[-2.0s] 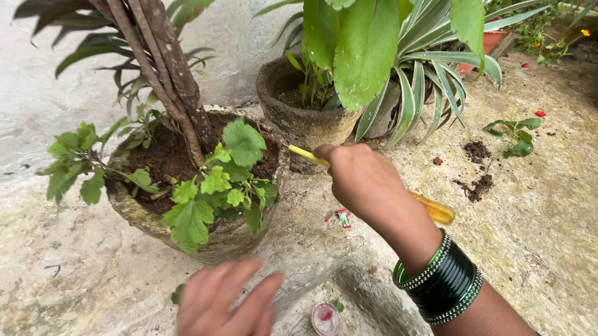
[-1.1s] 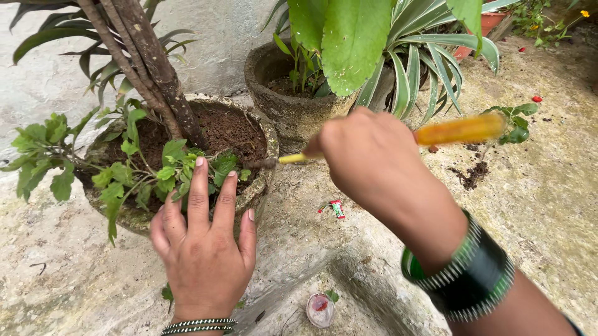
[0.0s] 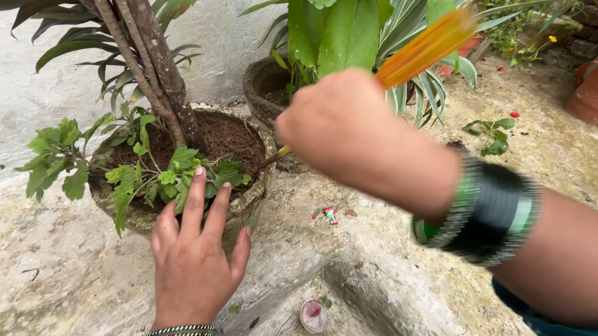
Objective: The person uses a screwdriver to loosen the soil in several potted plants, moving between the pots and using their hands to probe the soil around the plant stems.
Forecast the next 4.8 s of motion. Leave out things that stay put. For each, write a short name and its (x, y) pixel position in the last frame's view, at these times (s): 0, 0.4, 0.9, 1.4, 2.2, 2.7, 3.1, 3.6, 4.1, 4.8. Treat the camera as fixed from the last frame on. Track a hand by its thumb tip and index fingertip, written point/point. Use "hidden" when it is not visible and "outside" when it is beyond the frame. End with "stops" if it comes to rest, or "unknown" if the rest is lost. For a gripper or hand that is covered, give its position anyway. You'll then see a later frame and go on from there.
yellow screwdriver with amber handle: (355, 101) (336, 175) (340, 104) (373, 145) (328, 157) (311, 161) (302, 169) (305, 174) (284, 209) (326, 203)
left hand: (243, 230)/(225, 188) (244, 238)/(224, 189) (246, 235)/(225, 187) (222, 197)/(208, 150) (219, 140)/(216, 135) (191, 146)/(201, 110) (112, 146)/(115, 124) (114, 168)/(132, 161) (106, 184)/(109, 163) (118, 200)/(117, 170)
right hand: (315, 132)/(324, 135) (297, 184)/(305, 187) (298, 128)/(284, 144) (339, 151)/(311, 149) (296, 167)/(265, 174) (289, 169)/(254, 175) (283, 162)/(244, 166) (280, 178)/(245, 184) (283, 199)/(236, 188) (296, 209)/(278, 203)

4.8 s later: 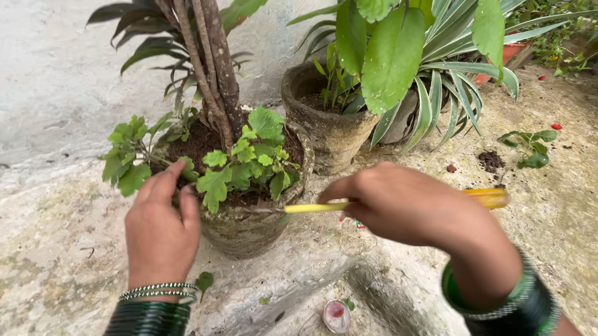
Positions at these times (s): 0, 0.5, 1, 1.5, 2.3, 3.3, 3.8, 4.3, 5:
yellow screwdriver with amber handle: (374, 204) (427, 176) (322, 121) (336, 114) (328, 123) (344, 174) (341, 179) (395, 164) (542, 61)
left hand: (182, 191)/(181, 164) (246, 156)/(264, 150) (273, 170)/(284, 168) (244, 171)/(202, 112) (248, 155)/(205, 119) (235, 173)/(214, 134) (256, 100)/(259, 78) (405, 138)/(393, 90) (445, 50)/(394, 6)
right hand: (346, 209)/(326, 203) (405, 171)/(376, 155) (311, 124)/(290, 117) (313, 121)/(310, 123) (313, 128)/(305, 122) (347, 177)/(319, 154) (342, 177)/(315, 158) (400, 170)/(375, 150) (530, 53)/(480, 41)

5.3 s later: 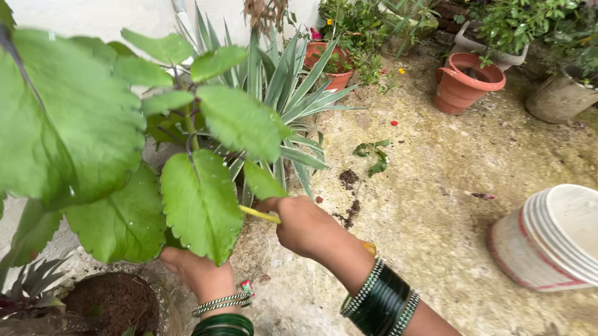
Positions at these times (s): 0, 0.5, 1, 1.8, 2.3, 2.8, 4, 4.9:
yellow screwdriver with amber handle: (294, 224) (329, 204) (326, 195) (346, 134) (320, 100) (390, 97) (313, 147) (280, 188)
left hand: (220, 236)/(176, 235) (278, 220)/(266, 222) (290, 188)/(302, 186) (312, 117)/(323, 120) (321, 103)/(338, 105) (334, 112)/(343, 118) (240, 188)/(212, 186) (264, 172)/(245, 155)
right hand: (291, 227)/(260, 211) (321, 207)/(292, 197) (328, 200)/(319, 192) (373, 165)/(363, 149) (342, 119)/(336, 110) (420, 115)/(398, 100) (315, 146)/(302, 149) (271, 198)/(273, 197)

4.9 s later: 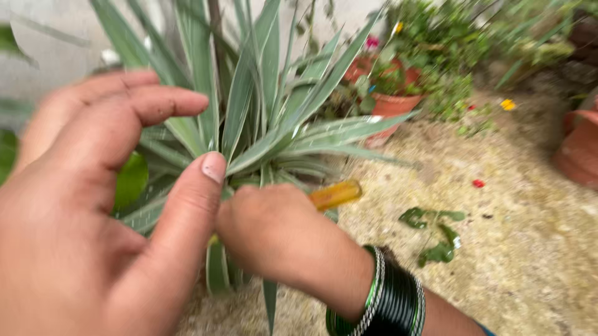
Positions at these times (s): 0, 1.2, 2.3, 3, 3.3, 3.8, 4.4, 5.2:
yellow screwdriver with amber handle: (271, 218) (269, 217) (338, 203) (212, 224) (209, 246) (222, 246) (234, 238) (251, 233)
left hand: (183, 165)/(136, 90) (201, 286)/(191, 250) (183, 264)/(160, 228) (47, 223)/(16, 184) (28, 247)/outside (29, 256)/outside (138, 253)/(131, 225) (113, 226)/(112, 206)
right hand: (238, 236)/(247, 235) (261, 227)/(231, 218) (329, 211)/(292, 198) (198, 233)/(175, 226) (209, 254)/(203, 253) (231, 253)/(228, 251) (228, 244)/(229, 240) (251, 239)/(238, 238)

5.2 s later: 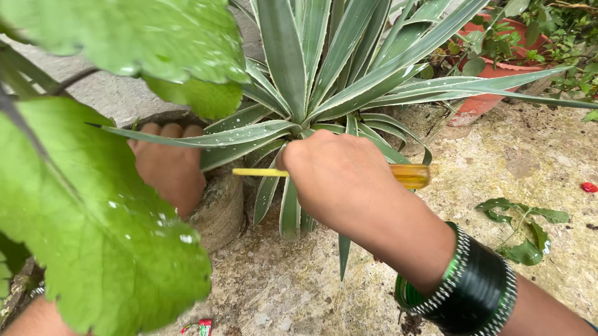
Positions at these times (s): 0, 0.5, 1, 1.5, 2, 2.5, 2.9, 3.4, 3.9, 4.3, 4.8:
yellow screwdriver with amber handle: (313, 175) (269, 172) (298, 179) (289, 158) (280, 165) (279, 134) (277, 128) (312, 163) (384, 179) (566, 6) hidden
left hand: (191, 155)/(193, 137) (169, 118)/(163, 107) (166, 121)/(162, 111) (169, 134)/(165, 124) (169, 143)/(164, 133) (169, 152)/(163, 140) (165, 158)/(158, 145) (159, 163)/(151, 150) (214, 172)/(207, 159) (382, 141)/(372, 107) outside
right hand: (313, 179)/(300, 177) (262, 182)/(265, 186) (309, 167)/(290, 158) (272, 166)/(276, 170) (284, 166)/(280, 167) (282, 136)/(287, 139) (268, 146)/(284, 145) (352, 179)/(322, 157) (391, 195)/(372, 174) (591, 10)/outside unknown

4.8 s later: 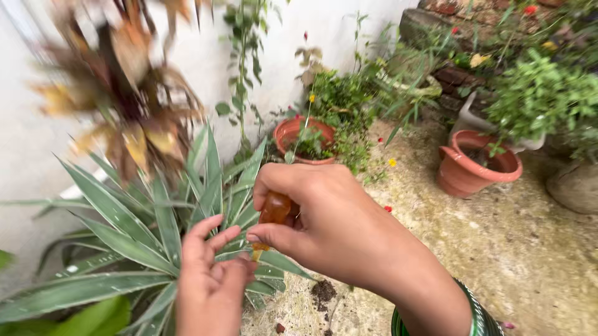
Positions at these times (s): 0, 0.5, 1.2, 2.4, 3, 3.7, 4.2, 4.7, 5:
yellow screwdriver with amber handle: (263, 238) (367, 252) hidden outside outside (343, 36) (303, 120) (303, 154) (304, 165)
left hand: (240, 253)/(214, 218) (297, 237)/(292, 203) (327, 227)/(314, 206) (474, 39)/(447, 23) (335, 38)/(323, 27) (340, 111)/(309, 88) (311, 184)/(296, 161) (304, 200)/(298, 179) (290, 212)/(285, 195)
right hand: (253, 232)/(265, 204) (374, 292)/(379, 267) unknown

